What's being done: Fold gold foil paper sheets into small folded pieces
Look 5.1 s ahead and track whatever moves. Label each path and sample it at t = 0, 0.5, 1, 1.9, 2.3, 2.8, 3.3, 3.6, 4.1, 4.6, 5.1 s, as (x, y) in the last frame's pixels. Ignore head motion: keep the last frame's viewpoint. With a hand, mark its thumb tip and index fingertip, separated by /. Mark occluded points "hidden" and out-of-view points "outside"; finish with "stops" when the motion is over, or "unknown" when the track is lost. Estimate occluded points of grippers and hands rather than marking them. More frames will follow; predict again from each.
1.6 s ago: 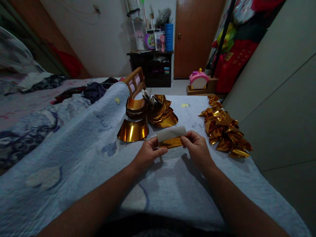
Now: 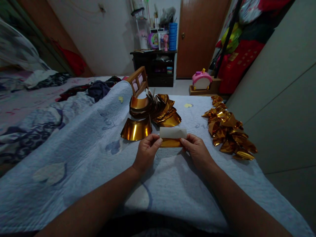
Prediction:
gold foil paper sheet: (172, 138) (174, 141) (174, 143) (174, 147) (172, 147) (172, 145) (174, 146) (176, 145) (176, 145) (171, 146) (170, 146)
left hand: (163, 140)/(161, 141) (166, 142)/(164, 132) (166, 146)/(170, 147) (172, 151)/(173, 150) (169, 152)/(170, 151) (171, 164)/(172, 154) (171, 171)/(171, 154) (171, 171)/(171, 155) (171, 170)/(170, 155) (172, 169)/(171, 153) (162, 156)/(160, 153)
right hand: (179, 139)/(179, 141) (183, 141)/(184, 142) (184, 144)/(182, 136) (180, 145)/(178, 148) (176, 145)/(177, 144) (170, 146)/(176, 144) (178, 147)/(178, 139) (184, 148)/(183, 135) (192, 146)/(188, 133) (174, 148)/(172, 150) (175, 150)/(172, 149)

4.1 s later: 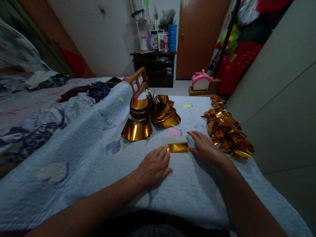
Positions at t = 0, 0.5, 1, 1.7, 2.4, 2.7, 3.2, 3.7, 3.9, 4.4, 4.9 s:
gold foil paper sheet: (176, 145) (171, 146) (170, 146) (172, 143) (176, 142) (176, 143) (171, 140) (172, 144) (173, 146) (176, 150) (176, 149)
left hand: (170, 170)/(169, 155) (171, 169)/(171, 153) (162, 155)/(160, 153) (170, 147)/(169, 143) (176, 138)/(174, 136) (174, 137)/(169, 132) (172, 136)/(167, 129) (170, 136)/(170, 133) (169, 140)/(171, 136) (174, 153)/(176, 153) (175, 156)/(175, 154)
right hand: (191, 146)/(187, 133) (174, 148)/(171, 150) (174, 150)/(172, 149) (179, 150)/(178, 146) (177, 148)/(175, 143) (181, 145)/(181, 132) (178, 151)/(173, 145) (175, 152)/(175, 153) (176, 154)/(175, 155) (178, 155)/(176, 158) (180, 151)/(179, 154)

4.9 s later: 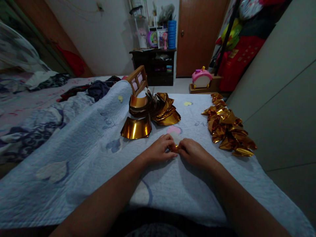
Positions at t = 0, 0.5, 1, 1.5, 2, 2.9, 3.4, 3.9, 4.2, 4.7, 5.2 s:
gold foil paper sheet: (176, 147) (177, 147) (177, 148) (177, 147) (177, 147) (176, 147) (176, 147) (176, 147) (178, 147) (177, 142) (177, 139)
left hand: (176, 154)/(175, 152) (175, 151)/(175, 152) (175, 149)/(174, 152) (175, 149)/(174, 151) (175, 148)/(174, 150) (173, 149)/(173, 148) (175, 149)/(173, 149) (174, 149)/(174, 149) (174, 149)/(174, 148) (174, 150)/(174, 129) (175, 149)/(172, 125)
right hand: (181, 149)/(180, 152) (181, 151)/(180, 153) (180, 149)/(180, 153) (180, 148)/(182, 152) (181, 148)/(182, 152) (179, 148)/(179, 148) (179, 148)/(179, 148) (178, 149)/(180, 145) (180, 149)/(180, 142) (181, 150)/(181, 132) (178, 149)/(176, 129)

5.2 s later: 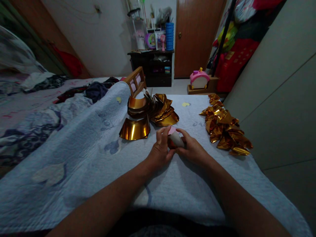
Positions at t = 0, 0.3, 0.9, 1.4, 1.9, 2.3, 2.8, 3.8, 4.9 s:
gold foil paper sheet: (175, 140) (176, 136) (178, 151) (178, 151) (178, 152) (178, 151) (179, 152) (180, 153) (182, 152)
left hand: (174, 150)/(170, 126) (176, 142)/(172, 130) (175, 151)/(177, 144) (174, 150)/(179, 146) (175, 152)/(178, 147) (175, 151)/(178, 147) (175, 152)/(179, 146) (176, 152)/(178, 149) (177, 153)/(180, 149)
right hand: (177, 149)/(174, 130) (175, 145)/(178, 131) (182, 141)/(181, 141) (184, 144)/(182, 143) (184, 145)/(181, 146) (185, 147)/(181, 148) (186, 148)/(179, 149) (185, 147)/(180, 150) (186, 147)/(183, 148)

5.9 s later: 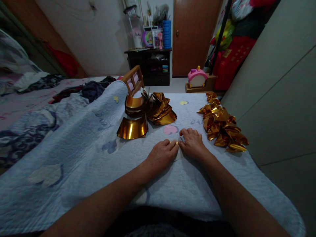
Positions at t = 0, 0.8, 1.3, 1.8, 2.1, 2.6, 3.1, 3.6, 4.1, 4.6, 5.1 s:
gold foil paper sheet: (179, 148) (179, 148) (175, 148) (174, 149) (172, 151) (171, 155) (172, 154) (172, 153) (171, 151) (170, 144) (169, 154)
left hand: (175, 152)/(177, 148) (175, 151)/(180, 146) (171, 148)/(175, 140) (172, 149)/(178, 140) (173, 149)/(176, 141) (175, 143)/(175, 147) (173, 141)/(172, 147) (173, 140)/(173, 144) (172, 139)/(173, 143) (170, 131)/(169, 134) (171, 138)/(171, 140)
right hand: (179, 141)/(180, 136) (185, 140)/(183, 139) (181, 143)/(180, 143) (179, 143)/(179, 144) (178, 144)/(179, 145) (175, 144)/(176, 145) (176, 142)/(178, 147) (178, 142)/(181, 145) (179, 140)/(178, 141) (179, 149)/(170, 136) (174, 155)/(167, 152)

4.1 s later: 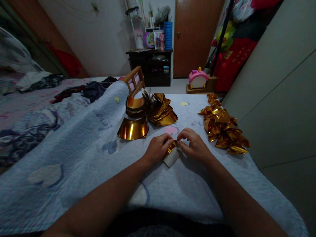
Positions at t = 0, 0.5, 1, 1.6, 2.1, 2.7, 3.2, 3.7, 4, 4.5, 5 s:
gold foil paper sheet: (172, 152) (170, 145) (169, 155) (169, 152) (168, 149) (169, 148) stops
left hand: (173, 140)/(173, 144) (171, 132)/(169, 135) (171, 139)/(172, 141) (170, 142)/(171, 145) (166, 150)/(170, 150) (166, 152)/(168, 150) (167, 153)/(167, 154) (167, 156)/(168, 155) stops
right hand: (180, 141)/(179, 142) (179, 150)/(171, 137) (175, 156)/(167, 154) (173, 158)/(168, 160) (170, 156)/(166, 159) (170, 156)/(167, 158) (170, 154)/(169, 158) (171, 153)/(173, 157) (171, 153)/(173, 156) (171, 152)/(172, 155) (171, 151)/(170, 153)

